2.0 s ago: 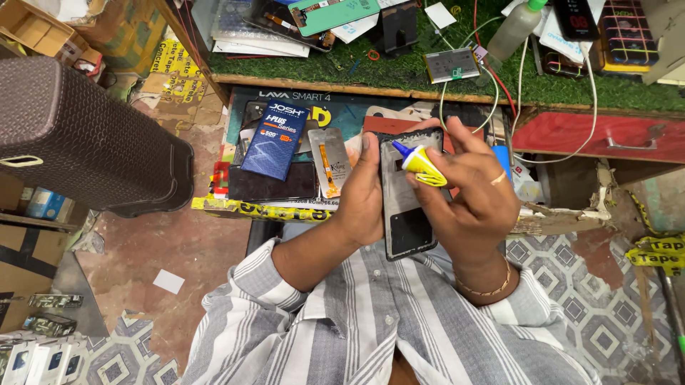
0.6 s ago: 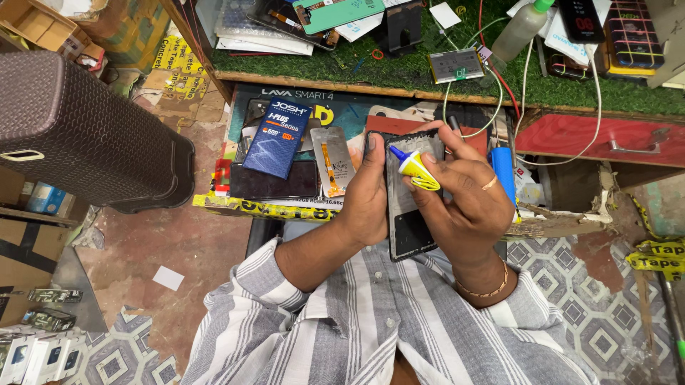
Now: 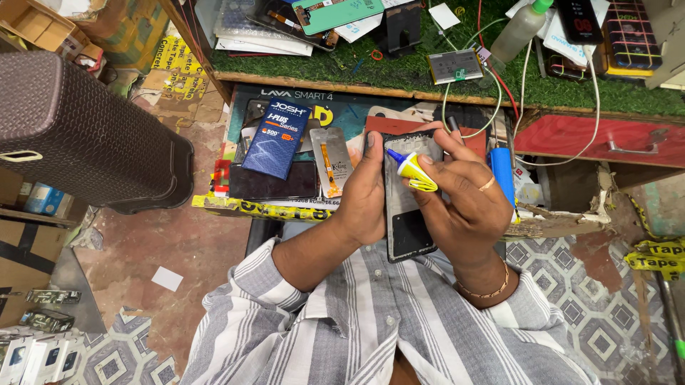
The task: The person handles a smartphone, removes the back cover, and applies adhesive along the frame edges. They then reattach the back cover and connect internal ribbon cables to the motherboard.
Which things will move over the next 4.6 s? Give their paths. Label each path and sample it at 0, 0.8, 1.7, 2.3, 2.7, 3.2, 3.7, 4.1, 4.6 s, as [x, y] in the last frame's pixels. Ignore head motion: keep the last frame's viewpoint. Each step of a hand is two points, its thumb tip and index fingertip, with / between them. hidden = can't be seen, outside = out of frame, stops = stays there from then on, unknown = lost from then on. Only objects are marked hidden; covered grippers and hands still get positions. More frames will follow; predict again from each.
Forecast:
smartphone chassis: [412, 196] [407, 189] [397, 170] [389, 151] [387, 146] [390, 147] [406, 149] [425, 137] [425, 134]
yellow glue tube with blue nozzle: [413, 171] [405, 179] [396, 192] [391, 202] [392, 212] [393, 223] [432, 178] [432, 163] [406, 193]
left hand: [372, 134]/[423, 126] [363, 126]/[423, 123] [347, 109]/[414, 105] [338, 87]/[407, 85] [336, 81]/[406, 84] [344, 83]/[408, 86] [362, 99]/[430, 116] [395, 119]/[434, 118] [394, 118]/[431, 119]
right hand: [409, 179]/[422, 160] [401, 186]/[412, 166] [408, 194]/[405, 181] [413, 203]/[400, 190] [409, 214]/[398, 202] [416, 222]/[396, 212] [416, 183]/[432, 161] [421, 173]/[442, 150] [400, 199]/[414, 175]

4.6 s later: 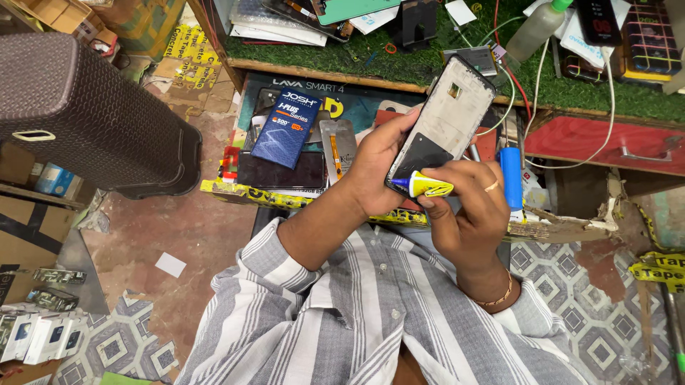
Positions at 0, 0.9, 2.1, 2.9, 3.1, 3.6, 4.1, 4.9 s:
smartphone chassis: [442, 128] [441, 130] [339, 103] [329, 143] [346, 171] [358, 146] [299, 156] [302, 162]
yellow glue tube with blue nozzle: [425, 186] [422, 189] [476, 82] [440, 37] stops
left hand: [412, 110]/[449, 112] [411, 115]/[447, 123] [304, 99]/[351, 75] [302, 135]/[344, 133] [312, 152]/[355, 159] [281, 176]/[333, 118] [252, 160]/[296, 109] [254, 157]/[303, 115]
right hand: [414, 192]/[430, 169] [414, 196]/[427, 175] [467, 92]/[481, 81] [449, 65]/[456, 44] [405, 112]/[386, 82] [379, 149]/[369, 87] [397, 23]/outside [397, 16]/outside

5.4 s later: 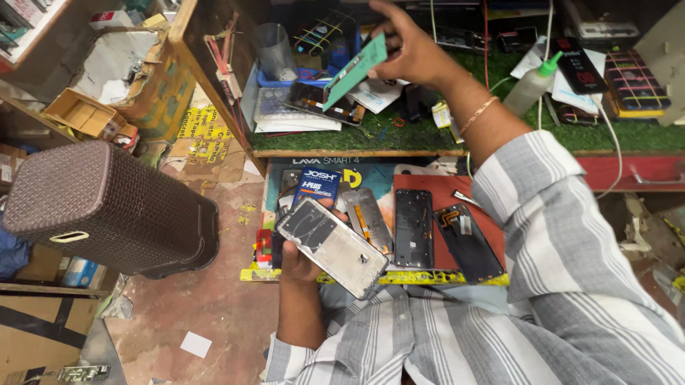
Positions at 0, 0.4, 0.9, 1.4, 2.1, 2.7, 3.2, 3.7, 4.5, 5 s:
smartphone chassis: [333, 247] [327, 257] [346, 267] [363, 249] [367, 223] [385, 234] [401, 243] [409, 246] [415, 250] [416, 254]
green-backed phone display panel: [355, 72] [425, 122] [449, 309] [489, 261] [462, 245] [443, 246] [425, 252] stops
left hand: [285, 248]/[328, 201] [279, 252]/[336, 212] [305, 252]/[364, 223] [327, 241]/[373, 202] [343, 246]/[360, 172] [370, 256]/[376, 178] [400, 281]/[405, 202] [408, 289]/[414, 210] [417, 293]/[420, 214] [420, 297]/[423, 217]
right hand: [373, 77]/[374, 5] [469, 81]/[424, 74] [478, 282]/[430, 280] [533, 263]/[478, 225] [445, 294]/[497, 243] [432, 289]/[479, 236] [421, 293]/[450, 250] [417, 293]/[440, 249] [420, 296]/[433, 246] [420, 299]/[431, 248]

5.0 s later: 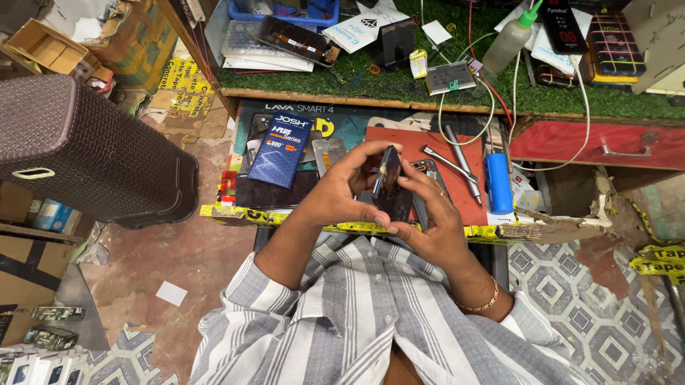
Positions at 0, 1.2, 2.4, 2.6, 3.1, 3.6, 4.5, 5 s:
smartphone chassis: [385, 184] [381, 196] [346, 156] [348, 155] [355, 159] [356, 160] [356, 146] [361, 133]
green-backed phone display panel: [393, 185] [391, 195] [347, 152] [349, 152] [356, 156] [358, 157] [357, 143] hidden
left hand: [385, 224]/[394, 147] [387, 242]/[400, 159] [311, 133]/[331, 99] [305, 127]/[335, 107] [306, 130]/[345, 115] [305, 130]/[343, 114] [308, 128]/[333, 113] [311, 137]/[371, 103]
right hand: [387, 229]/[401, 179] [391, 230]/[395, 197] [389, 236]/[387, 186] [388, 197]/[389, 179] [386, 201]/[424, 179] [391, 196]/[397, 189] [405, 179]/[401, 166] [401, 170]/[398, 156]

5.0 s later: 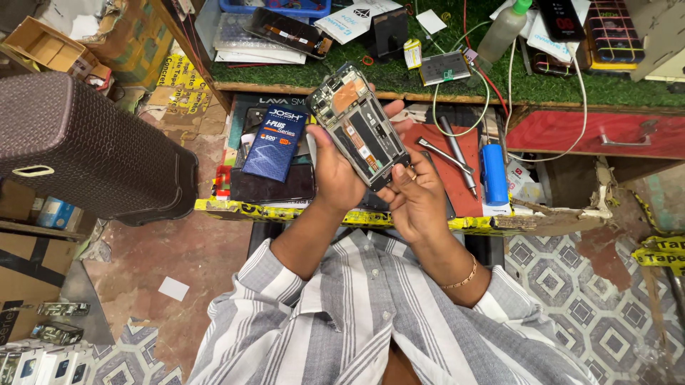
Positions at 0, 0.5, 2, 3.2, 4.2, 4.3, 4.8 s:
smartphone chassis: [359, 126] [373, 131] [393, 150] [382, 187] [389, 189] [389, 189] [364, 177]
left hand: [307, 131]/[368, 95] [335, 148]/[389, 115] [364, 159]/[402, 149] [353, 158]/[397, 163] [386, 188]/[392, 178] [385, 187]/[391, 181] [356, 168]/[362, 159]
right hand: [401, 163]/[397, 149] [396, 172]/[417, 160] [385, 164]/[392, 153] [368, 210]/[409, 128] [387, 179]/[410, 140] [388, 180]/[408, 142] [438, 151]/[445, 130]

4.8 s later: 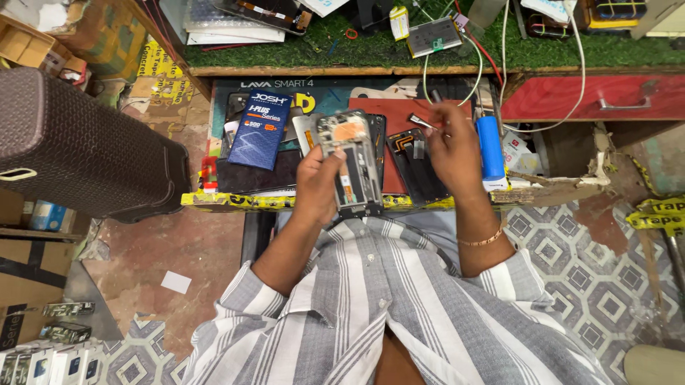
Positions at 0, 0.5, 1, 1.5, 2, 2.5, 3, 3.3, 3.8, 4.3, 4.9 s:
smartphone chassis: [351, 163] [349, 161] [357, 168] [360, 161] [359, 158] [341, 148] [334, 140] [333, 130] [334, 135] [356, 156] [349, 152]
small grey tape strip: [420, 150] [420, 150] [414, 150] [363, 151] [342, 155] [335, 179] [337, 192] [334, 205] [339, 172] hidden hidden
left hand: [342, 153]/[348, 144] [338, 152]/[345, 142] [347, 156]/[354, 149] [325, 145]/[349, 139] [327, 147]/[347, 139] [305, 137]/[324, 127] [296, 134]/[318, 121] [292, 131]/[314, 119] [295, 131]/[318, 120] [333, 150]/[348, 138] [329, 150]/[343, 138]
right hand: [427, 130]/[433, 108] [413, 155]/[417, 137] [407, 162]/[421, 145] [371, 158]/[368, 146] [350, 159]/[354, 150] [344, 179]/[339, 171] [346, 189]/[344, 184] [353, 186]/[348, 190] [354, 171]/[352, 164] [376, 144]/[380, 144] [372, 153]/[377, 156]

